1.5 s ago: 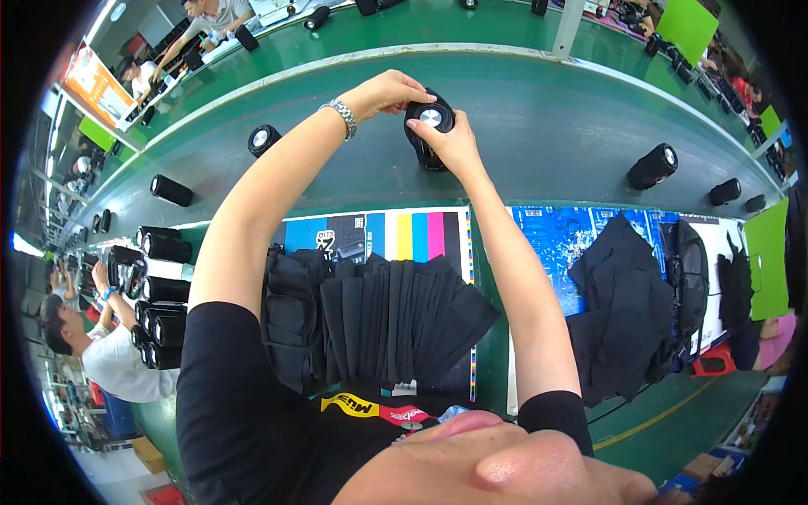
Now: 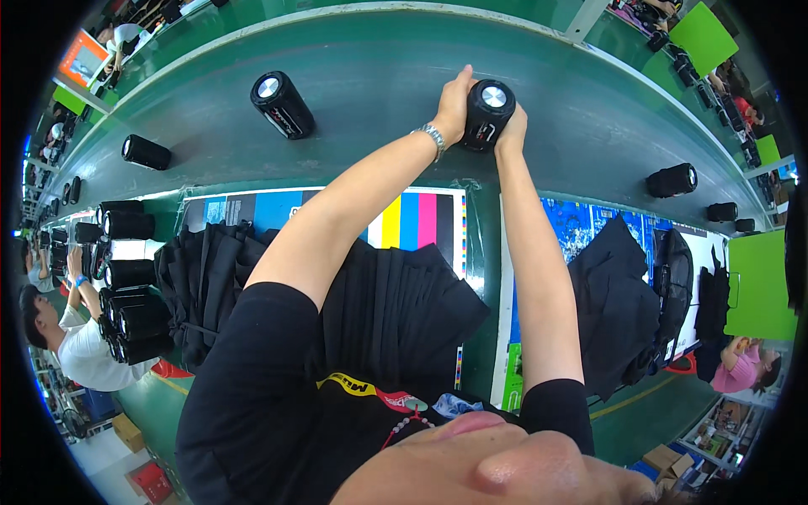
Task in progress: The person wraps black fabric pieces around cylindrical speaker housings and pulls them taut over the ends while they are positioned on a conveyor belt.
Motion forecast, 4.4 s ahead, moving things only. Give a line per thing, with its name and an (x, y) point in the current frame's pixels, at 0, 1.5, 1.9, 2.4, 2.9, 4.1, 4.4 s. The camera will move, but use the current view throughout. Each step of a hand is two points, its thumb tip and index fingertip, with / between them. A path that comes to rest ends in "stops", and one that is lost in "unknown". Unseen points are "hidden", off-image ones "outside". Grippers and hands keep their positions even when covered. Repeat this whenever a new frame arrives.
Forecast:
black cylindrical speaker housing: (487, 114) (545, 123) stops
black fabric sleeve: (486, 119) (542, 126) stops
black fabric sleeve: hidden (423, 248) (415, 222) (392, 238) (368, 226) (423, 89) (430, 79)
black fabric sleeve: hidden hidden hidden (398, 301) (458, 298) (455, 141) (460, 148)
left hand: (465, 65)/(486, 84) (405, 212)/(419, 201) (397, 175)/(410, 151) (403, 198)/(419, 168) (311, 155)/(349, 150) (400, 59)/(405, 64) (404, 73)/(403, 83)
right hand: (507, 90)/(493, 90) (458, 190)/(468, 212) (438, 197)/(417, 189) (414, 217)/(401, 212) (419, 203)/(408, 189) (454, 66)/(455, 66) (457, 83)/(455, 89)

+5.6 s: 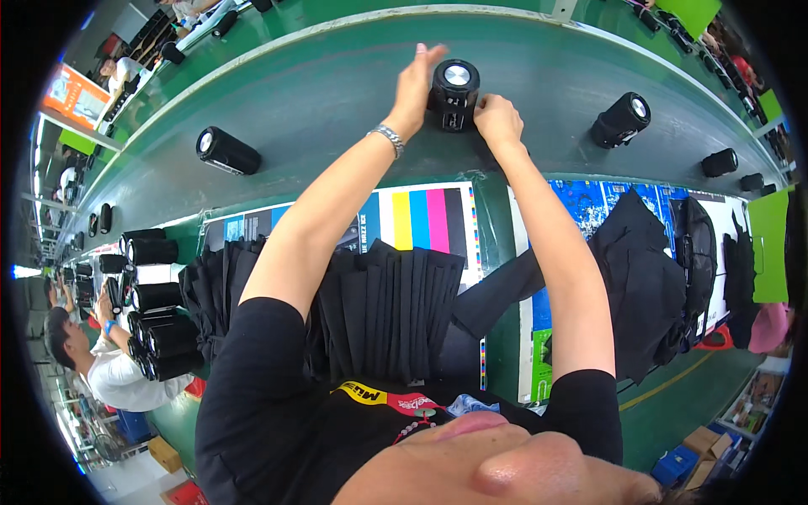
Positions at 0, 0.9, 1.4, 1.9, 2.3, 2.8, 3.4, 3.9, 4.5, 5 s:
black cylindrical speaker housing: (454, 95) (458, 72) (457, 102) (477, 100) (495, 103) (505, 103) (515, 100) (533, 107) (593, 134) (593, 134)
black fabric sleeve: (454, 104) (457, 69) (454, 100) (487, 74) (498, 79) (506, 106) (514, 105) (532, 114) (590, 137) (590, 137)
black fabric sleeve: (497, 293) (497, 293) (497, 293) (497, 293) (497, 293) (497, 293) (497, 293) (497, 293) (490, 310) (447, 296)
black fabric sleeve: hidden (500, 141) (479, 144) (495, 154) (572, 152) hidden hidden hidden (598, 202) (496, 301)
left hand: (426, 46)/(439, 61) (377, 73)/(414, 77) (456, 59)/(453, 65) (489, 69)/(480, 64) (476, 41)/(477, 34) (468, 57)/(504, 74) (476, 66)/(500, 88) (499, 59)/(534, 86) (512, 286)/(502, 252) (458, 221)/(466, 220)
right hand: (480, 107)/(482, 107) (466, 69)/(507, 47) (445, 94)/(469, 66) (468, 81)/(493, 83) (547, 66)/(550, 87) (519, 58)/(503, 72) (548, 71)/(529, 83) (557, 76)/(541, 81) (683, 139)/(659, 149) (511, 223)/(514, 209)

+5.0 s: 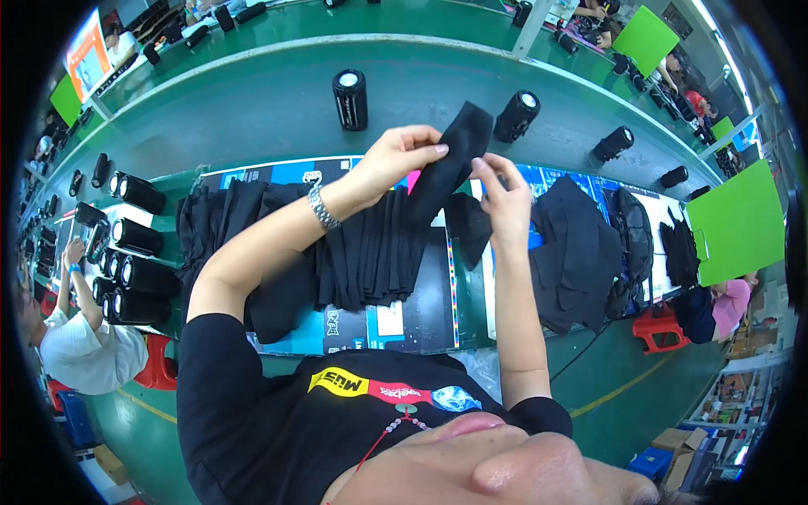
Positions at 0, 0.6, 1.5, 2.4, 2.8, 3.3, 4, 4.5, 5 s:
black cylindrical speaker housing: (350, 100) (350, 100) (350, 100) (398, 95) (419, 106) (436, 107) (434, 74) (433, 82) (448, 83)
black fabric sleeve: (448, 162) (383, 180) (393, 86) (409, 98) (423, 117) (432, 119) (427, 67) (429, 83) (447, 78)
black fabric sleeve: (468, 227) (423, 218) (419, 139) (437, 155) (457, 161) (480, 169) (418, 142) (434, 148) (447, 144)
left hand: (446, 149)/(450, 154) (370, 145)/(375, 146) (381, 73)/(383, 72) (402, 85)/(410, 88) (407, 108)/(413, 111) (423, 79)/(419, 78) (381, 75)/(379, 76) (428, 77)/(422, 76) (444, 68)/(437, 65)
right hand: (479, 162)/(480, 160) (399, 169)/(399, 163) (425, 76)/(423, 78) (434, 101)/(433, 107) (439, 123)/(440, 127) (450, 130)/(453, 126) (408, 100)/(425, 88) (410, 107)/(433, 94) (426, 102)/(440, 100)

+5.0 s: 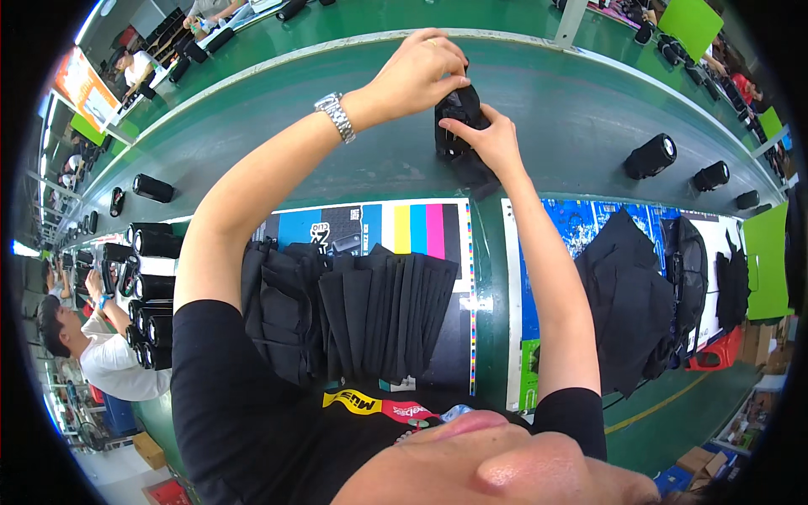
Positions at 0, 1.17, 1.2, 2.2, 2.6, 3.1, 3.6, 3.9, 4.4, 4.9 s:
black cylindrical speaker housing: (454, 126) (488, 120) (487, 123) (393, 286) stops
black cylindrical speaker housing: hidden hidden hidden (178, 321) (175, 247) (302, 149) (305, 164) (301, 156) stops
black fabric sleeve: (460, 106) (487, 125) (486, 128) (395, 287) stops
black fabric sleeve: (476, 174) (489, 172) (489, 175) (526, 200) (539, 206) (537, 210) (459, 185) (373, 196) (331, 197) (336, 235)
left hand: (460, 81)/(452, 76) (461, 87)/(489, 106) (458, 89)/(486, 108) (179, 332)/(159, 298) (174, 257)/(158, 230) (319, 129)/(299, 117) (335, 101)/(297, 89) (354, 199)/(360, 193) (288, 184)/(305, 195) (300, 207)/(317, 191)
right hand: (445, 124)/(465, 115) (509, 104)/(503, 102) (508, 107)/(504, 103) (560, 147)/(546, 164) (577, 158)/(561, 172) (583, 156)/(564, 175) (513, 82)/(496, 117) (373, 115)/(359, 125) (351, 177)/(361, 175) (328, 210)/(329, 155)

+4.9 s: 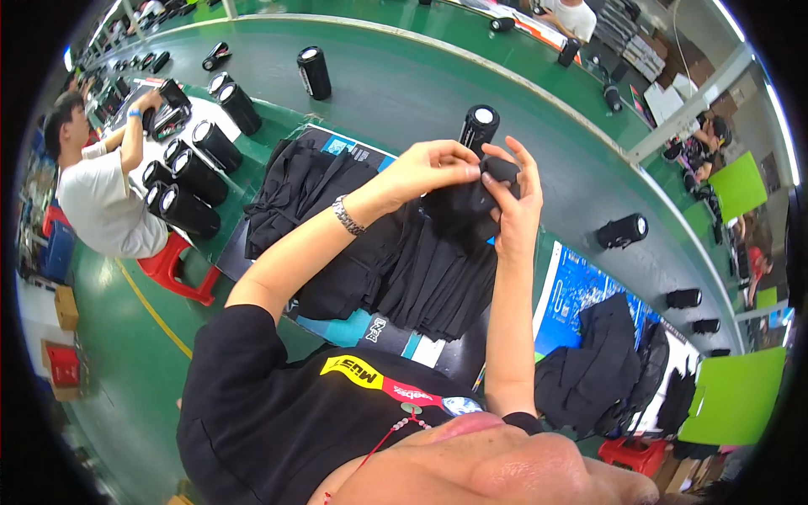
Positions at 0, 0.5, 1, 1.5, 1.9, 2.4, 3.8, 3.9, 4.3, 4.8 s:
black cylindrical speaker housing: (476, 131) (476, 131) (476, 131) (476, 131) (476, 131) (476, 131) (476, 131) (476, 131) (476, 131) (575, 197)
black fabric sleeve: (473, 196) (475, 169) (451, 264) (462, 259) hidden hidden (549, 237) (546, 238) (542, 228) (553, 244)
black fabric sleeve: hidden hidden hidden (441, 347) (463, 183) (482, 245) (558, 179) (559, 171) (555, 178) (568, 202)
left hand: (465, 160)/(472, 158) (447, 148)/(451, 146) (424, 172)/(435, 194) (412, 327)/(449, 321) (433, 181)/(444, 191) (465, 223)/(475, 198) (551, 152)/(552, 151) (548, 142)/(550, 142) (540, 162)/(539, 169) (573, 181)/(571, 192)
right hand: (485, 175)/(504, 141) (500, 167)/(505, 167) (490, 183)/(478, 186) (509, 199)/(498, 209) (491, 209)/(491, 195) (504, 225)/(510, 213) (585, 183)/(588, 182) (582, 174)/(584, 175) (572, 179)/(571, 187) (586, 203)/(581, 210)

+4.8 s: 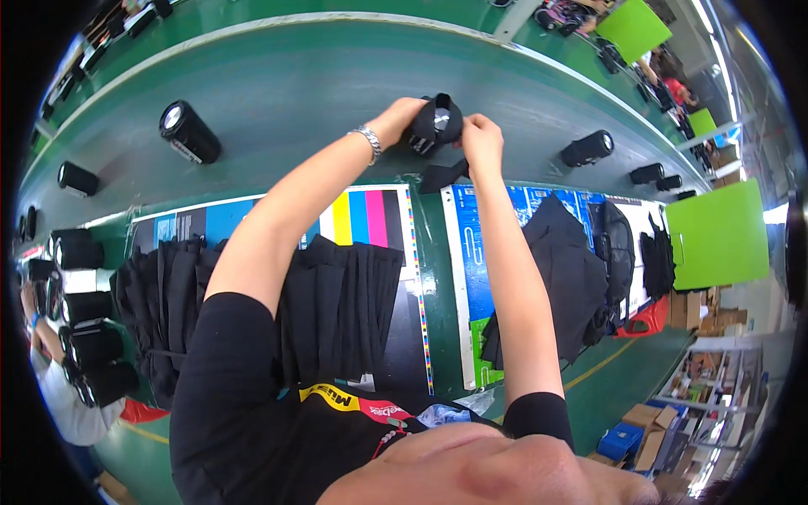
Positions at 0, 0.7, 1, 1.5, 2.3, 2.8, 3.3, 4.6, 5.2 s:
black cylindrical speaker housing: (433, 128) (474, 121) (485, 106) (434, 101) (463, 119) (467, 129) (464, 131) (491, 126) (491, 126)
black fabric sleeve: (442, 177) (439, 165) (402, 169) (436, 176) (452, 175) (512, 167) hidden (356, 163) (340, 216)
black fabric sleeve: (437, 121) (444, 132) (429, 103) (420, 96) (462, 95) (477, 107) (459, 136) (490, 127) (490, 127)
left hand: (433, 93)/(437, 107) (434, 69)/(453, 99) (399, 58)/(442, 61) (354, 75)/(387, 79) (462, 75)/(456, 78) (454, 50)/(458, 55) (449, 83)/(471, 104) (328, 171)/(336, 160) (316, 189)/(328, 165)
right hand: (459, 112)/(458, 122) (460, 124)/(453, 133) (466, 106)/(439, 108) (447, 95)/(447, 112) (440, 104)/(467, 98) (532, 86)/(508, 98) (486, 98)/(466, 106) (392, 175)/(397, 171) (352, 226)/(354, 206)

